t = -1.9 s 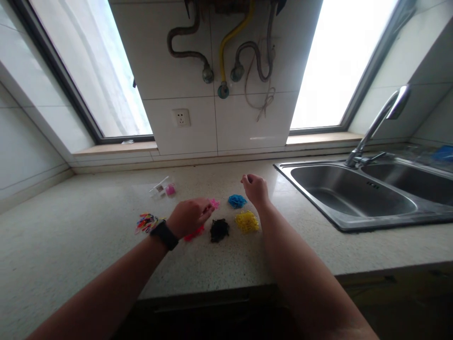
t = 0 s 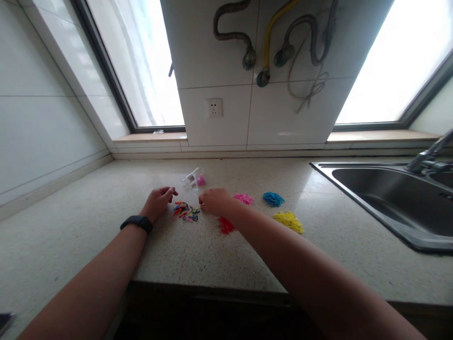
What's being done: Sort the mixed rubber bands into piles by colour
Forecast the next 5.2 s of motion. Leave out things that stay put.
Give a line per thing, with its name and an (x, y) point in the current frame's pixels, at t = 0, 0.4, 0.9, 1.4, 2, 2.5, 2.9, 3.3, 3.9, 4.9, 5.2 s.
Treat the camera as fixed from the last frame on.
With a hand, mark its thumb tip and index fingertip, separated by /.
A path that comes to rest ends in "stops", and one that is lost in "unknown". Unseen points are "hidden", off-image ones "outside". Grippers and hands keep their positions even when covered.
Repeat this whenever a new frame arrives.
yellow rubber band: hidden (198, 207) (260, 187) (286, 182) (291, 191) (295, 219) (294, 217) hidden hidden hidden hidden
red rubber band: hidden hidden hidden hidden hidden hidden hidden hidden (175, 205) (231, 197) (234, 202)
left hand: (176, 189)/(177, 196) (175, 189)/(177, 196) (176, 190)/(177, 196) (175, 192)/(176, 197) (176, 192)/(175, 198) (176, 193)/(176, 198) (177, 193)/(177, 199) (176, 189)/(177, 191) (176, 203)/(175, 204) (230, 201)/(223, 211) (233, 207)/(227, 214)
right hand: (204, 208)/(203, 205) (203, 205)/(203, 206) (260, 188)/(260, 190) (288, 186)/(286, 187) (295, 195)/(293, 197) (298, 220)/(298, 222) (296, 220)/(298, 222) (282, 192)/(290, 201) (282, 190)/(290, 200) (280, 191)/(288, 201) (279, 192)/(288, 201)

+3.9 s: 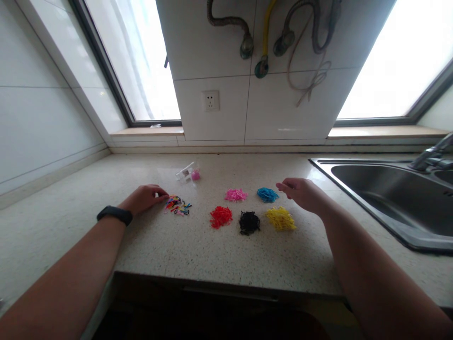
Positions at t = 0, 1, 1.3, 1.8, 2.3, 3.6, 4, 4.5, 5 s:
red rubber band: (168, 198) (215, 189) (217, 194) (219, 202) (212, 215) hidden hidden hidden hidden
blue rubber band: hidden hidden hidden hidden hidden hidden hidden (189, 205) (231, 178)
left hand: (169, 197)/(169, 198) (213, 193)/(207, 204) (215, 200)/(210, 206) (216, 206)/(215, 207) (211, 217)/(209, 219) (167, 185)/(170, 189) stops
right hand: (276, 185)/(284, 195) (273, 186)/(282, 197) (273, 187)/(282, 197) (272, 187)/(280, 196) (272, 188)/(279, 197) (255, 188)/(256, 192) (200, 204)/(197, 201) (193, 201)/(193, 203) (234, 180)/(234, 182)

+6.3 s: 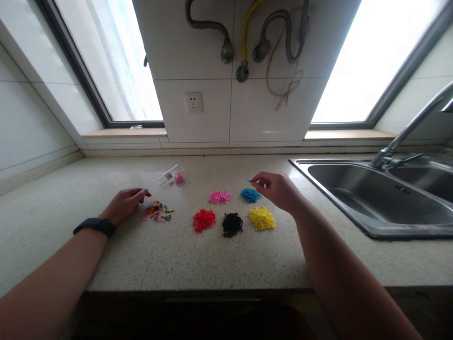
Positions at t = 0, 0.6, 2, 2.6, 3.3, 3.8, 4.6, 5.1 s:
blue rubber band: (250, 181) (255, 190) hidden hidden hidden hidden hidden hidden
blue rubber band: hidden hidden (166, 214) (166, 213) (164, 207) (171, 203) (208, 202) (248, 190)
left hand: (148, 192)/(150, 196) (149, 193)/(151, 198) (161, 217)/(162, 215) (161, 217)/(159, 217) (161, 209)/(159, 208) (169, 206)/(169, 204) (205, 203)/(205, 201) (250, 193)/(250, 191)
right hand: (252, 185)/(252, 185) (257, 191)/(257, 192) (259, 186)/(260, 189) (259, 187)/(260, 190) (259, 187)/(259, 191) (259, 187)/(259, 191) (258, 186)/(257, 189) (260, 182)/(258, 186)

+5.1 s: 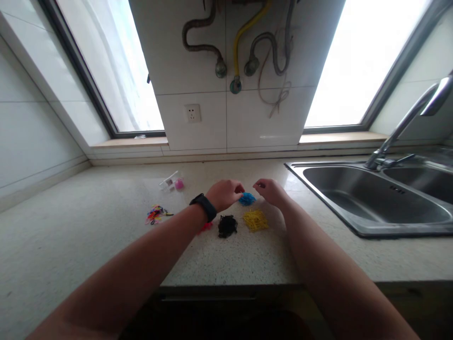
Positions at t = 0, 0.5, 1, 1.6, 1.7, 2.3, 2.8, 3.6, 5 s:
blue rubber band: (243, 194) (239, 198) (246, 208) (248, 207) (249, 206) (250, 197) hidden hidden hidden
left hand: (244, 196)/(244, 194) (239, 200)/(239, 197) (159, 187)/(160, 187) (142, 189)/(142, 190) (143, 189)/(143, 190) (145, 190)/(146, 191) (170, 205)/(169, 207) (169, 216)/(167, 217) unknown
right hand: (255, 186)/(254, 189) (255, 186)/(254, 188) (251, 195)/(251, 196) (250, 206)/(249, 208) (250, 205)/(249, 207) (249, 195)/(250, 197) (250, 192)/(251, 195) (249, 193)/(251, 196) (246, 194)/(248, 197)

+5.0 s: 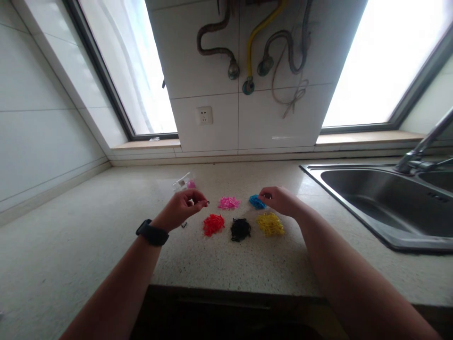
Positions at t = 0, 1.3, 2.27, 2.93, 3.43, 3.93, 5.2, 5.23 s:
black rubber band: (184, 225) (184, 225) (184, 225) (184, 225) (184, 225) (184, 226) (236, 206) (236, 206)
right hand: (259, 197)/(261, 201) (259, 198)/(261, 202) (259, 198)/(260, 201) (258, 198)/(259, 201) (237, 200)/(236, 200) (187, 222)/(186, 223) (237, 199)/(233, 205) (237, 199)/(233, 206)

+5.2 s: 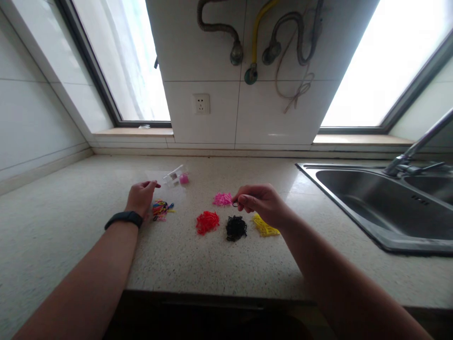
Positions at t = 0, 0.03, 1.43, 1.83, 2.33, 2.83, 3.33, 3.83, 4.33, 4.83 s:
black rubber band: (235, 204) (235, 204) (233, 216) hidden hidden hidden hidden hidden hidden hidden
yellow rubber band: hidden hidden hidden hidden hidden (156, 202) (170, 192) (240, 190) (246, 201) (250, 204)
left hand: (157, 182)/(160, 187) (157, 182)/(160, 187) (157, 183)/(160, 187) (158, 183)/(160, 188) (159, 200)/(159, 201) (160, 196)/(159, 197) (171, 192)/(173, 190) (237, 192)/(240, 188) (242, 203)/(245, 199) (247, 206)/(248, 202)
right hand: (238, 197)/(232, 204) (238, 197)/(232, 204) (234, 214)/(243, 218) (235, 204)/(243, 211) (237, 202)/(245, 208) (237, 202)/(244, 208) (238, 199)/(247, 208) (243, 192)/(247, 200) (243, 191)/(247, 199) (245, 189)/(250, 199)

